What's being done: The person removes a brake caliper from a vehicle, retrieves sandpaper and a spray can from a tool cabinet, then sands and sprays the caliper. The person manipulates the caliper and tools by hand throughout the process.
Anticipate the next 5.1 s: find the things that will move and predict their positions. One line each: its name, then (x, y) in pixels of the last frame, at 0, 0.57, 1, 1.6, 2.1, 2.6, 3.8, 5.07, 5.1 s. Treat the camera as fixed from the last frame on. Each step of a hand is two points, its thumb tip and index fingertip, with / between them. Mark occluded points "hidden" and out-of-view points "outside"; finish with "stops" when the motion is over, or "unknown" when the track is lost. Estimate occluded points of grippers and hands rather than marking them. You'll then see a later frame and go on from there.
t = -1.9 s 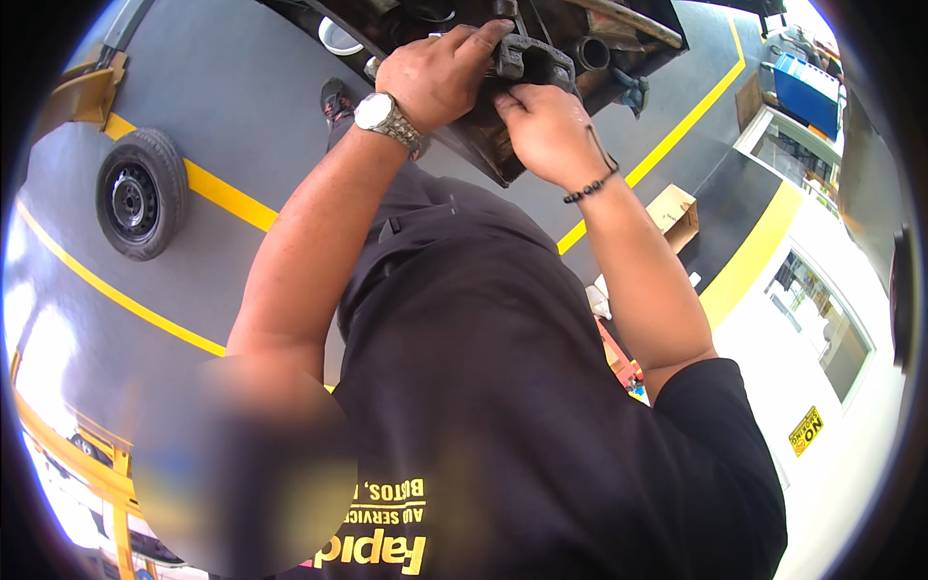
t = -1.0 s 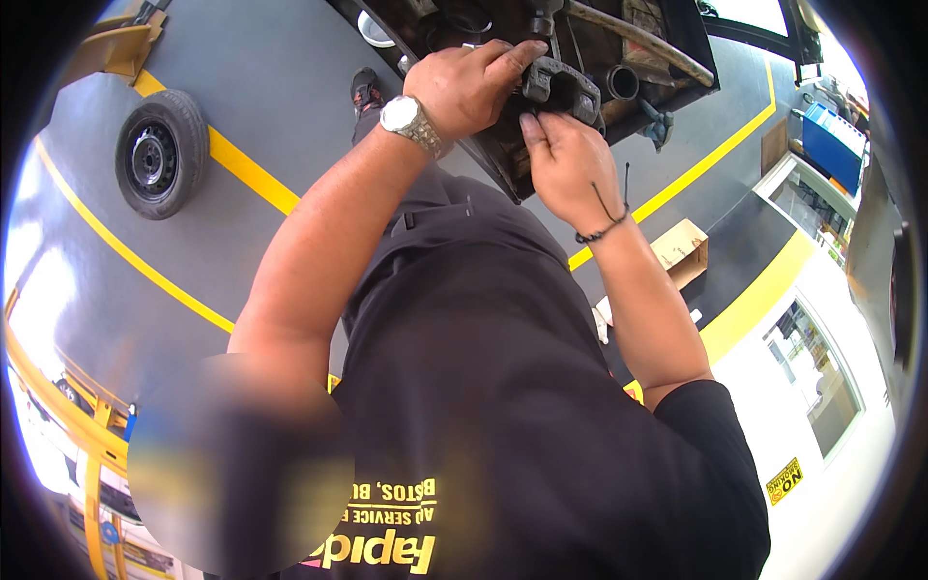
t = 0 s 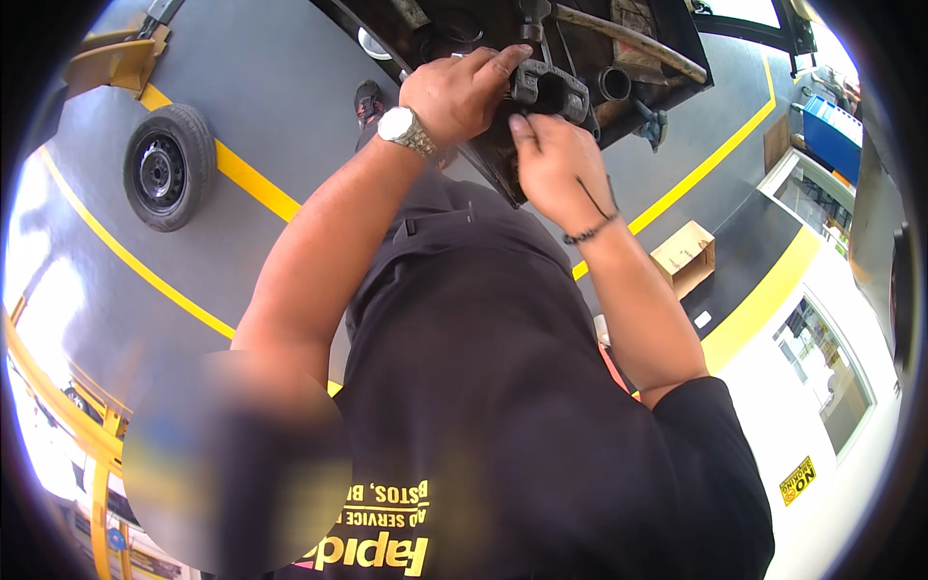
right hand: (505, 118)/(515, 135) (518, 128)/(535, 142) (516, 134)/(526, 144) (505, 126)/(514, 144) (503, 113)/(506, 128) (502, 111)/(507, 121) (501, 129)/(518, 148) (508, 172)/(517, 152) (507, 170)/(516, 146)

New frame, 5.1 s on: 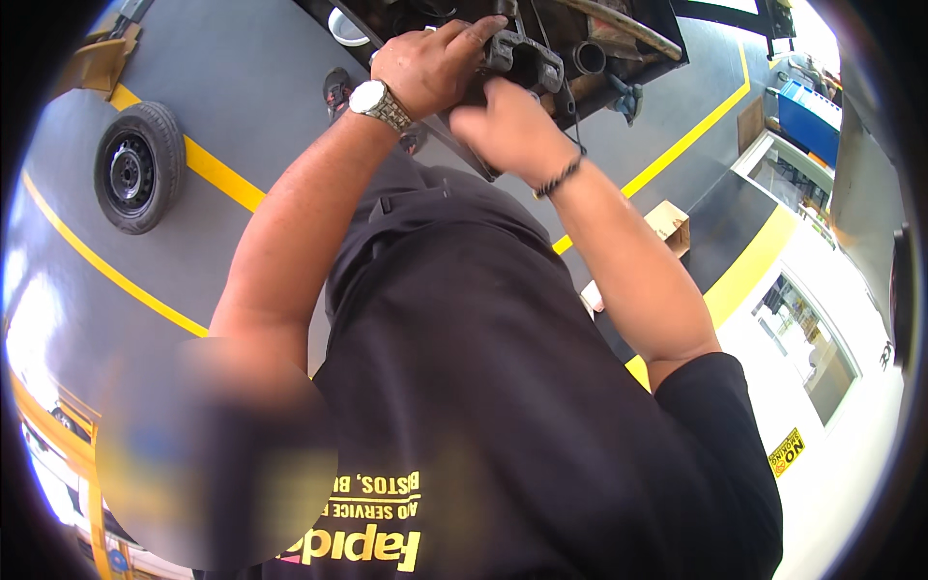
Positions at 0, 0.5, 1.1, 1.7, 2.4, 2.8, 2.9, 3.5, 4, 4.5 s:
gray metal brake caliper: (510, 70) (506, 71) (506, 69) (516, 66) (512, 67) (518, 67) (515, 66) (533, 69) (512, 80) (521, 92)
dark piece of sandpaper: hidden hidden hidden (501, 86) (502, 88) (502, 90) (511, 98) (513, 90) (442, 120) (500, 99)
left hand: (473, 58)/(504, 26) (467, 52)/(503, 16) (469, 51)/(504, 18) (478, 52)/(514, 19) (476, 54)/(511, 22) (483, 44)/(518, 19) (485, 41)/(520, 22) (481, 67)/(539, 33) (422, 127)/(429, 109) (456, 132)/(478, 111)
right hand: (485, 134)/(492, 113) (466, 127)/(485, 103) (465, 125)/(480, 98) (531, 134)/(520, 103) (460, 110)/(478, 108) (526, 123)/(513, 103) (536, 133)/(528, 113) (534, 102)/(532, 84) (522, 122)/(525, 34) (522, 135)/(517, 39)

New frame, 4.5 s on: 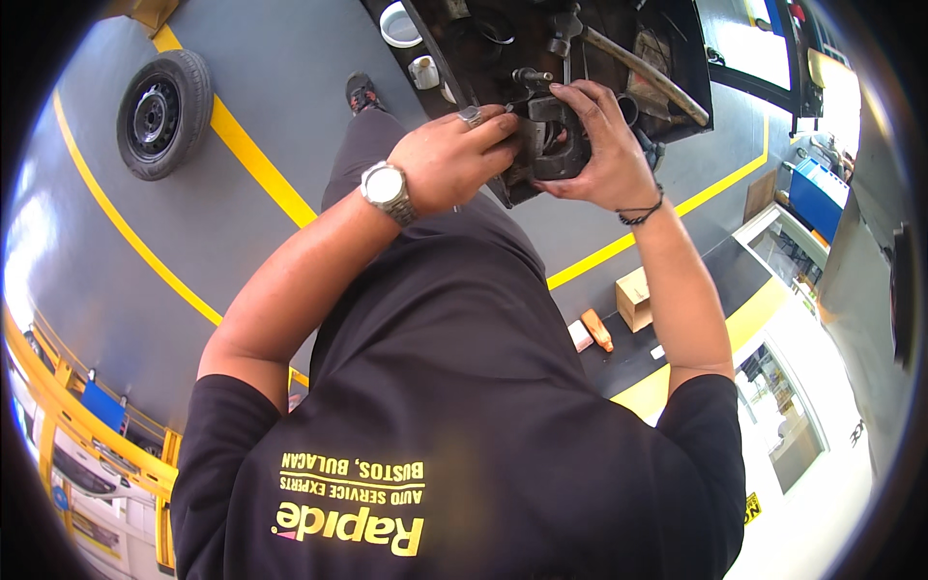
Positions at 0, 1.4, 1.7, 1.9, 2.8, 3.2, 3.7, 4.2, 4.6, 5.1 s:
gray metal brake caliper: (551, 136) (526, 148) (532, 144) (538, 142) (534, 140) (526, 138) (517, 130) (511, 132) (510, 133) (519, 134)
left hand: (481, 161)/(507, 146) (483, 196)/(506, 153) (521, 214)/(529, 141) (506, 216)/(515, 130) (534, 146)/(532, 139) (528, 151)/(502, 151) (524, 121)/(523, 119) (491, 141)/(494, 129) (486, 139)/(482, 140) (510, 134)/(498, 131)
right hand: (542, 178)/(559, 85) (518, 180)/(525, 99) (526, 179)/(538, 96) (538, 179)/(539, 94) (519, 175)/(530, 91) (513, 179)/(532, 92) (501, 163)/(522, 79) (495, 162)/(515, 83) (498, 164)/(509, 87) (511, 167)/(517, 89)

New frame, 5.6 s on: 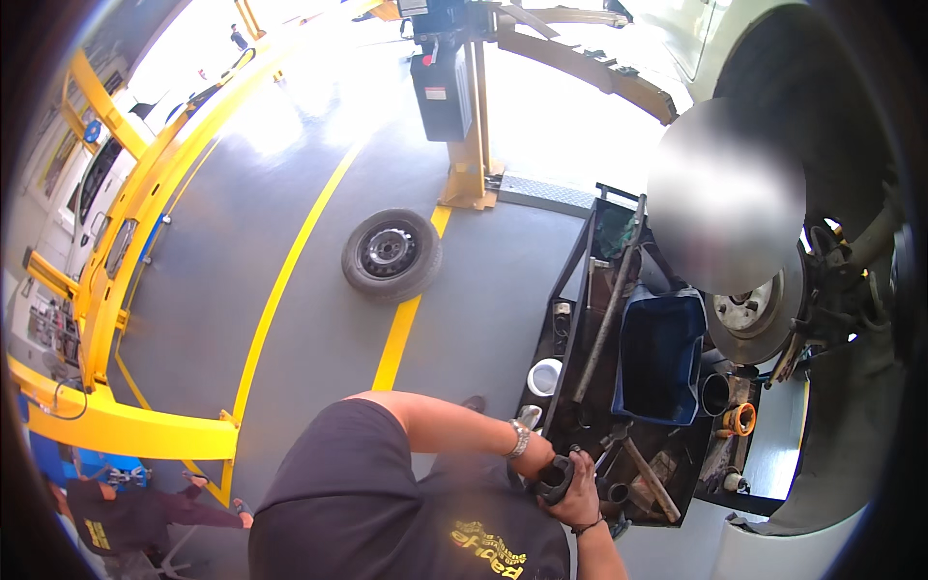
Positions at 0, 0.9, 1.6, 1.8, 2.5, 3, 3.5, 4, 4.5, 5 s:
gray metal brake caliper: (554, 478) (548, 476) (564, 481) (563, 482) (562, 481) (568, 479) (565, 477) (569, 470) (574, 470) (569, 478)
left hand: (530, 479)/(539, 472) (520, 493)/(547, 479) (531, 497)/(565, 483) (521, 491)/(546, 485) (531, 488)/(545, 488) (522, 493)/(550, 488) (538, 509)/(570, 476) (548, 496)/(568, 473) (554, 489)/(568, 483) (552, 494)/(569, 485)
right hand: (541, 497)/(575, 454) (533, 500)/(565, 450) (553, 507)/(579, 452) (555, 504)/(578, 451) (558, 505)/(578, 449) (559, 503)/(582, 447) (554, 500)/(581, 445) (555, 496)/(585, 438) (561, 498)/(587, 438) (559, 502)/(580, 446)

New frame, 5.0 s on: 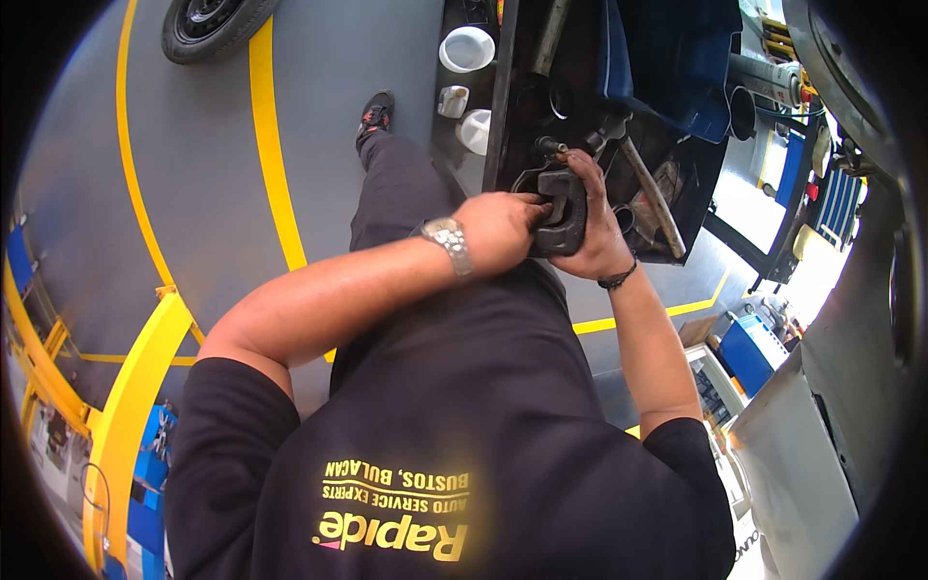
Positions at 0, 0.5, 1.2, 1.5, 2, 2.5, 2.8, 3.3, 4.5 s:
gray metal brake caliper: (555, 209) (564, 208) (583, 188) (592, 183) (571, 192) (547, 174) (521, 179) (505, 183) (513, 187)
dark piece of sandpaper: (552, 210) (554, 214) (556, 218) (580, 232) (589, 248) (564, 260) (544, 220) (513, 193) (528, 213)
left hand: (531, 232)/(551, 213) (530, 233)/(539, 217) (522, 200)/(551, 197) (578, 169)/(610, 135) (600, 176)/(561, 143) (521, 186)/(527, 144) (500, 198)/(490, 159) (478, 205)/(471, 164) (478, 221)/(476, 177)
right hand: (543, 244)/(568, 157) (549, 244)/(580, 156) (564, 239)/(570, 215) (567, 227)/(578, 219) (581, 253)/(580, 243) (541, 259)/(557, 248) (527, 235)/(542, 207) (484, 238)/(509, 182) (523, 242)/(523, 212)

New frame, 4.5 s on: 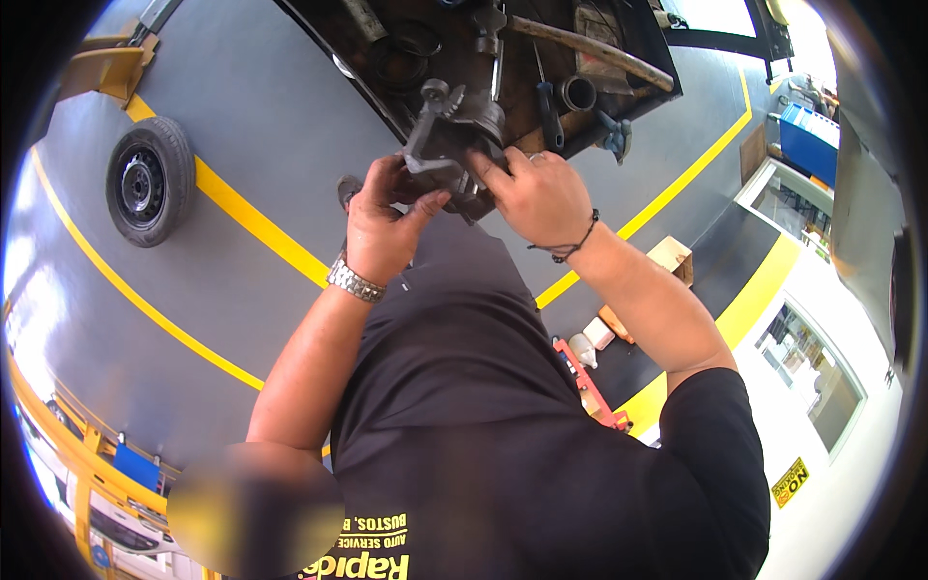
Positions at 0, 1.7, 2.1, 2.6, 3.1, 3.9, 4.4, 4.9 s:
gray metal brake caliper: (451, 144) (455, 155) (462, 150) (478, 141) (474, 128) (487, 135) (496, 138) (497, 142)
dark piece of sandpaper: (481, 155) (472, 176) (482, 165) hidden hidden hidden hidden hidden
left hand: (443, 196)/(414, 160) (447, 213)/(414, 167) (449, 206)/(422, 158) (449, 178)/(438, 125) (453, 166)/(457, 137) (467, 186)/(469, 162) stops
right hand: (498, 183)/(478, 158) (487, 192)/(484, 178) (490, 186)/(487, 169) (502, 179)/(508, 172) (503, 173)/(505, 168) (514, 197)/(523, 155) (512, 225)/(527, 180) (508, 214)/(521, 176)

